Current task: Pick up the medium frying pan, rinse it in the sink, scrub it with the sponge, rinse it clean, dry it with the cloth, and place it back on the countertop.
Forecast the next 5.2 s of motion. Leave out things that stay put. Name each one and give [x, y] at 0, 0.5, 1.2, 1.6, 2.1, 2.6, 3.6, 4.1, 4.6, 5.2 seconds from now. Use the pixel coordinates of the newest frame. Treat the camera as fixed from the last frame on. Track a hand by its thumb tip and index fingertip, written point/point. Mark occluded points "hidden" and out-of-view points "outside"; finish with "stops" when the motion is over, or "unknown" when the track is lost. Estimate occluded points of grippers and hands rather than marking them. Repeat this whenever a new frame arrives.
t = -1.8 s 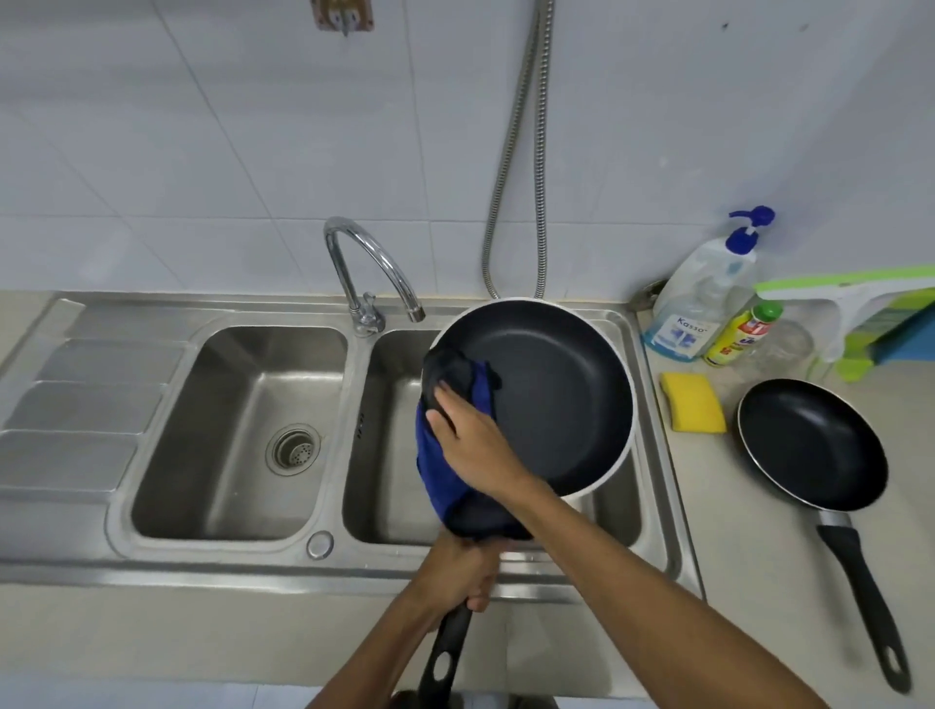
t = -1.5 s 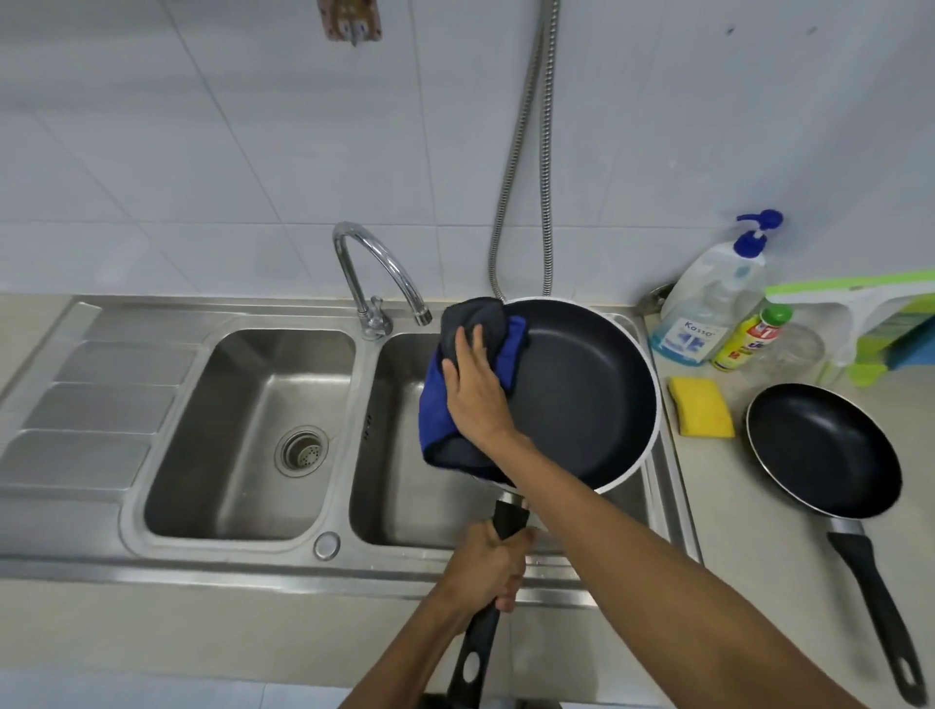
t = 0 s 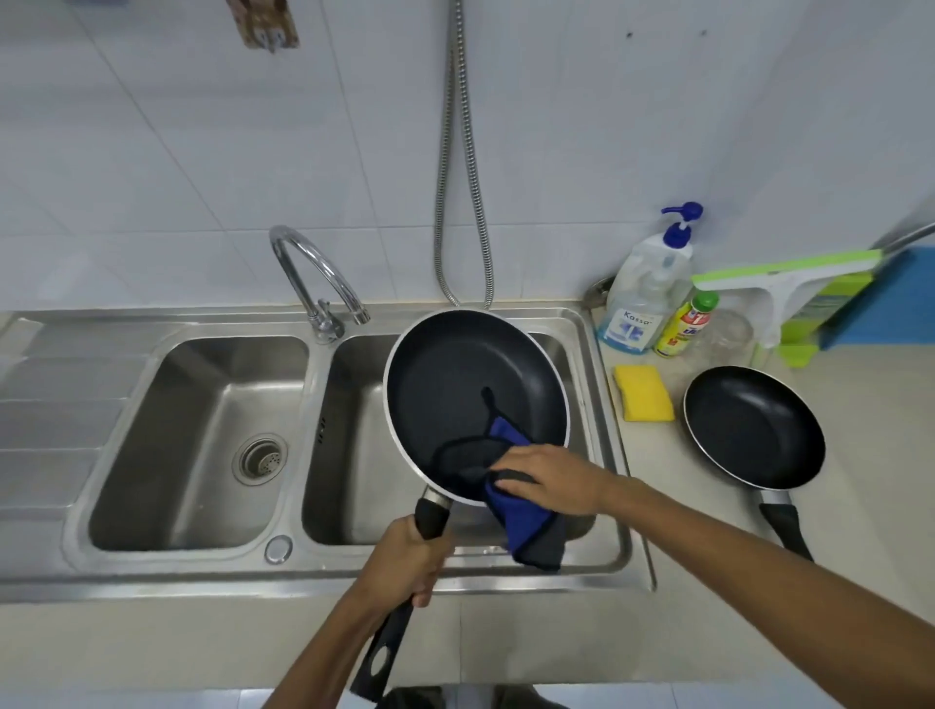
medium black frying pan: [476, 406] [476, 403] [492, 410] [464, 394] [446, 399] [461, 383] [469, 418] [504, 480] [728, 482] outside
dark grey and blue cloth: [507, 487] [531, 441] [442, 463] [540, 408] [657, 440] [668, 544] [692, 551] stops
left hand: [447, 554]/[429, 548] [448, 534]/[432, 526] [471, 542]/[444, 542] [456, 523]/[435, 525] [459, 511]/[437, 521] [487, 487]/[468, 504] [526, 497]/[542, 556] [563, 584]/[529, 540] [782, 609]/[721, 547] outside
right hand: [501, 482]/[495, 472] [516, 436]/[517, 432] [411, 411]/[409, 403] [528, 403]/[522, 397] [662, 416]/[658, 398] [651, 542]/[654, 499] [528, 565]/[523, 516] [579, 684]/[578, 615] outside/[787, 640] outside

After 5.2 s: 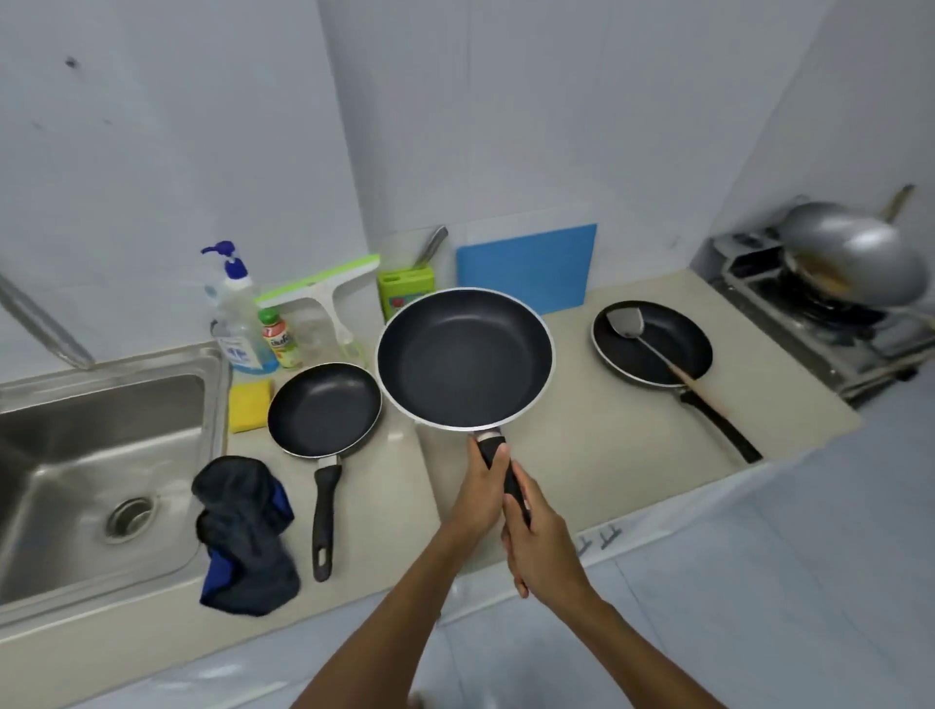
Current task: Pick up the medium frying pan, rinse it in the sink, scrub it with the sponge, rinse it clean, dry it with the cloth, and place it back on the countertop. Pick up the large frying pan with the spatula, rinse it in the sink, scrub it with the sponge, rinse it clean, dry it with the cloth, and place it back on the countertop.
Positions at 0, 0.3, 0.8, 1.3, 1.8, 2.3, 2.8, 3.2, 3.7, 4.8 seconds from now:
medium black frying pan: [465, 360] [505, 369] [501, 386] [509, 390] [510, 390] [508, 393] [508, 395] [506, 398] [506, 399] [496, 397]
left hand: [508, 443]/[498, 428] [545, 439]/[530, 422] [542, 443]/[525, 432] [551, 445]/[535, 435] [553, 443]/[538, 436] [551, 446]/[538, 439] [550, 448]/[537, 441] [549, 453]/[533, 446] [548, 456]/[536, 450] [702, 412]/[670, 417]
right hand: [507, 493]/[511, 454] [547, 482]/[548, 452] [543, 482]/[544, 457] [554, 486]/[553, 462] [554, 483]/[554, 464] [552, 486]/[552, 467] [550, 486]/[551, 465] [546, 491]/[547, 473] [549, 493]/[550, 474] [743, 425]/[753, 408]

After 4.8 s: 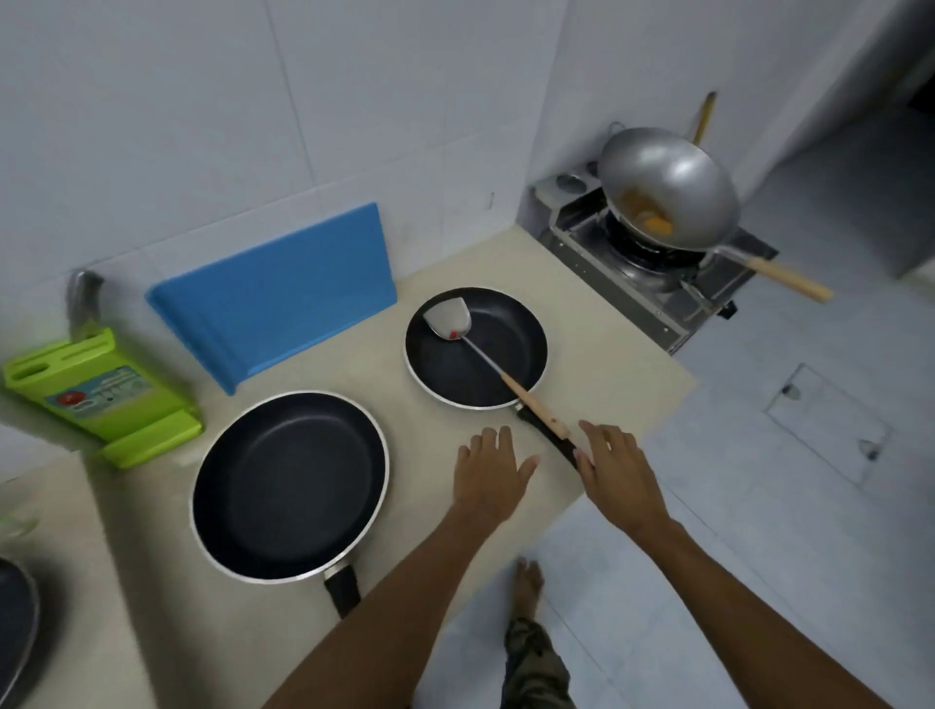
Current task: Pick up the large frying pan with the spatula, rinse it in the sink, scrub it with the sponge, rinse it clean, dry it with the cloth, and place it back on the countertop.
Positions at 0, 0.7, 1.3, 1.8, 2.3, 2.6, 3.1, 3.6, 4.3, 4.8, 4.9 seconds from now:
large black frying pan: [476, 348] [485, 340] [492, 349] [395, 380] outside outside outside outside outside outside outside
metal spatula with wooden handle: [495, 367] [494, 356] [499, 365] [408, 402] outside outside outside outside outside outside outside
left hand: [532, 462]/[502, 462] [547, 392]/[538, 398] [553, 409]/[535, 405] [477, 483]/[461, 473] outside outside outside outside outside outside outside
right hand: [580, 459]/[588, 432] [563, 416]/[556, 442] [579, 430]/[555, 444] [514, 555]/[484, 551] outside outside outside outside outside outside outside

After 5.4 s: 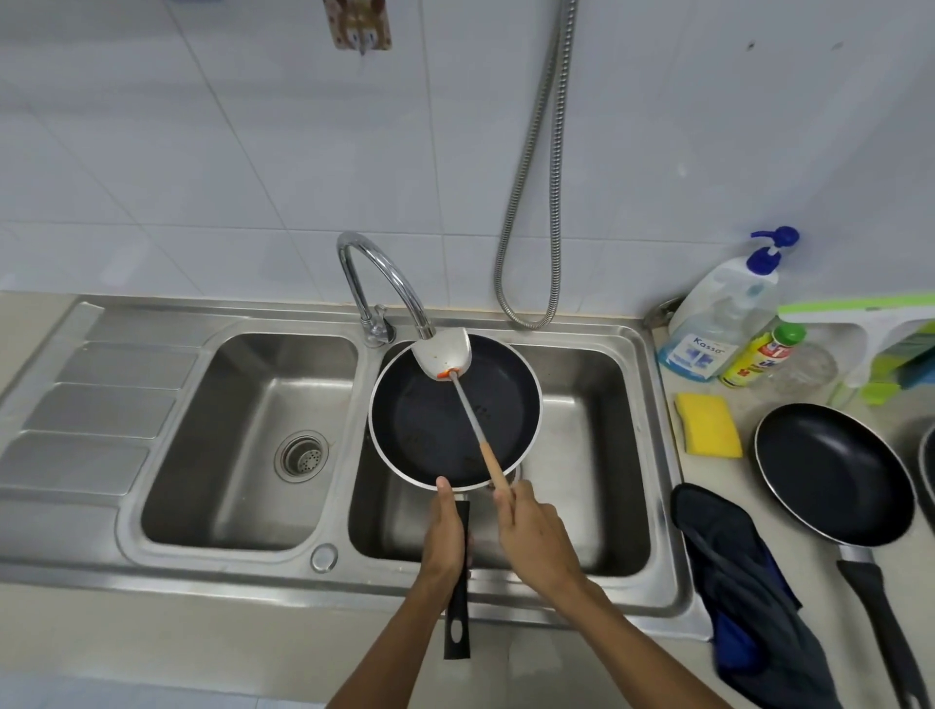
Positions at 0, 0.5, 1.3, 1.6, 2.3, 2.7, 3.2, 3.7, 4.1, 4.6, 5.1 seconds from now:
large black frying pan: [454, 411] [459, 414] [458, 412] [458, 412] [468, 411] [473, 411] [465, 401] [464, 402] [462, 406] [472, 400] [464, 402]
metal spatula with wooden handle: [473, 420] [596, 460] [584, 480] [582, 477] [578, 484] stops
left hand: [444, 473]/[471, 489] [449, 478]/[466, 510] [464, 509]/[465, 499] [461, 506]/[463, 505] [492, 499]/[490, 496] [388, 385]/[385, 395] [392, 335]/[389, 312] [371, 367]/[380, 334] [359, 345]/[378, 329] [374, 306]/[368, 295] [457, 469]/[446, 492]
right hand: [498, 487]/[505, 507] [618, 540]/[618, 573] [589, 508]/[585, 538] [589, 517]/[588, 537] [495, 522]/[495, 509] [494, 535]/[497, 506] [489, 538]/[499, 504] [486, 536]/[492, 501] [481, 543]/[492, 510] [490, 540]/[504, 509] [487, 535]/[490, 503]

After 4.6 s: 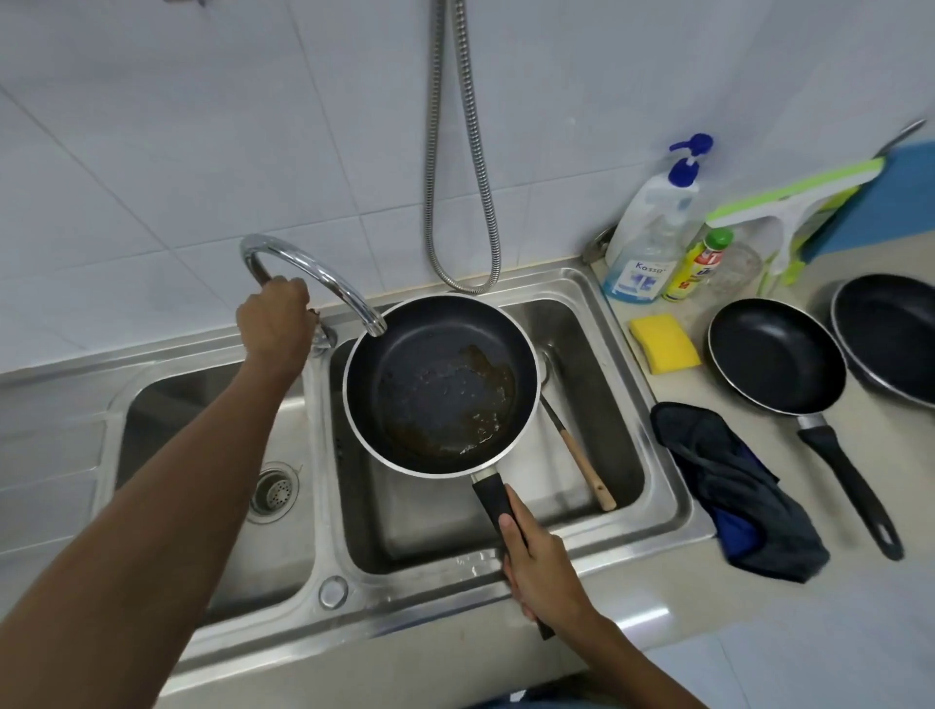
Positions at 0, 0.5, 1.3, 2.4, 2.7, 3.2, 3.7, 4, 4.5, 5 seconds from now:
large black frying pan: [443, 384] [435, 389] [470, 398] [471, 396] [450, 398] [455, 400] [469, 396] [458, 378] [466, 400] [438, 392]
yellow sponge: [665, 342] [665, 342] [665, 342] [444, 355] [458, 380] [434, 352] [386, 396] [380, 424] [457, 332] [448, 457]
left hand: [305, 312]/[294, 302] [449, 460]/[443, 486] [556, 462]/[576, 493] [527, 521]/[521, 543] [503, 522]/[498, 545] [502, 526]/[497, 547] [516, 519]/[516, 536] [497, 500]/[499, 519] [510, 527]/[511, 551] [487, 520]/[484, 540]
right hand: [502, 518]/[505, 482] [498, 516]/[491, 482] [598, 472]/[579, 459] [458, 376]/[451, 345] [477, 406]/[469, 383] [460, 366]/[447, 355] [389, 413]/[389, 404] [395, 444]/[398, 439] [497, 334]/[475, 323] [465, 456]/[454, 458]

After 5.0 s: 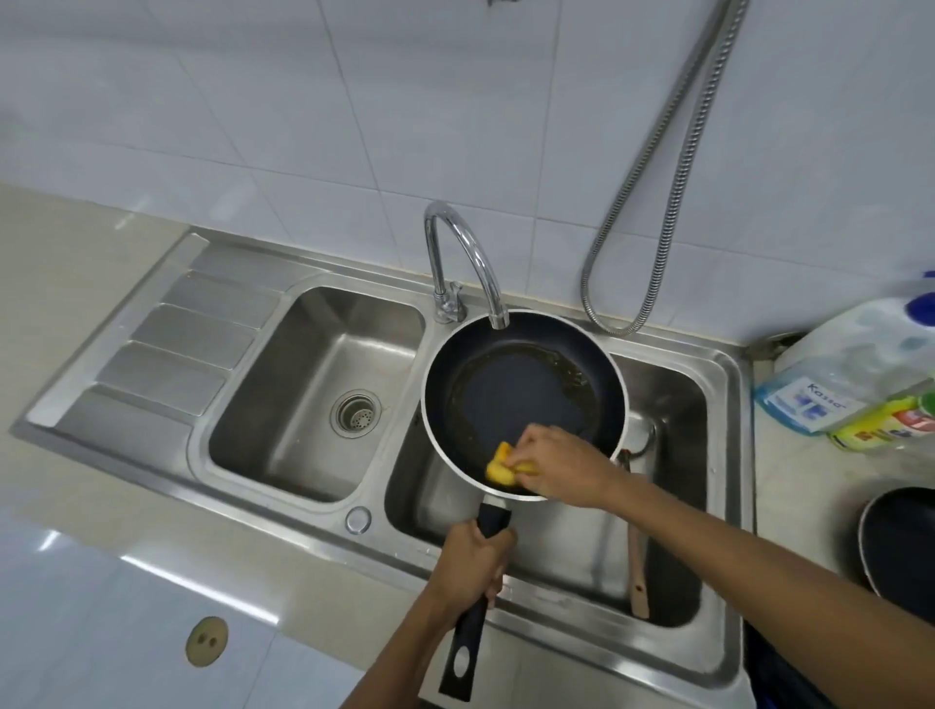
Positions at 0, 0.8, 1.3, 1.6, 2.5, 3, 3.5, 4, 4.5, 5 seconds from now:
large black frying pan: [524, 405] [508, 417] [522, 410] [504, 418] [474, 411] [479, 412] [494, 424] [531, 439] [535, 423] [551, 446]
yellow sponge: [504, 466] [538, 463] [446, 412] [541, 429] [562, 463] [573, 481] [668, 429] [786, 448] [809, 483] [809, 483]
left hand: [509, 543]/[496, 559] [500, 548]/[488, 567] [503, 544]/[494, 560] [497, 542]/[484, 562] [470, 531]/[465, 557] [475, 533]/[467, 560] [494, 546]/[491, 573] [530, 563]/[520, 591] [561, 510]/[572, 562] [563, 536]/[572, 586]
right hand: [519, 475]/[509, 471] [552, 465]/[546, 456] [457, 439]/[453, 412] [528, 423]/[520, 418] [581, 431]/[580, 461] [577, 435]/[568, 464] [645, 428]/[680, 416] [756, 461]/[804, 464] [577, 537]/[556, 583] [599, 571]/[587, 624]

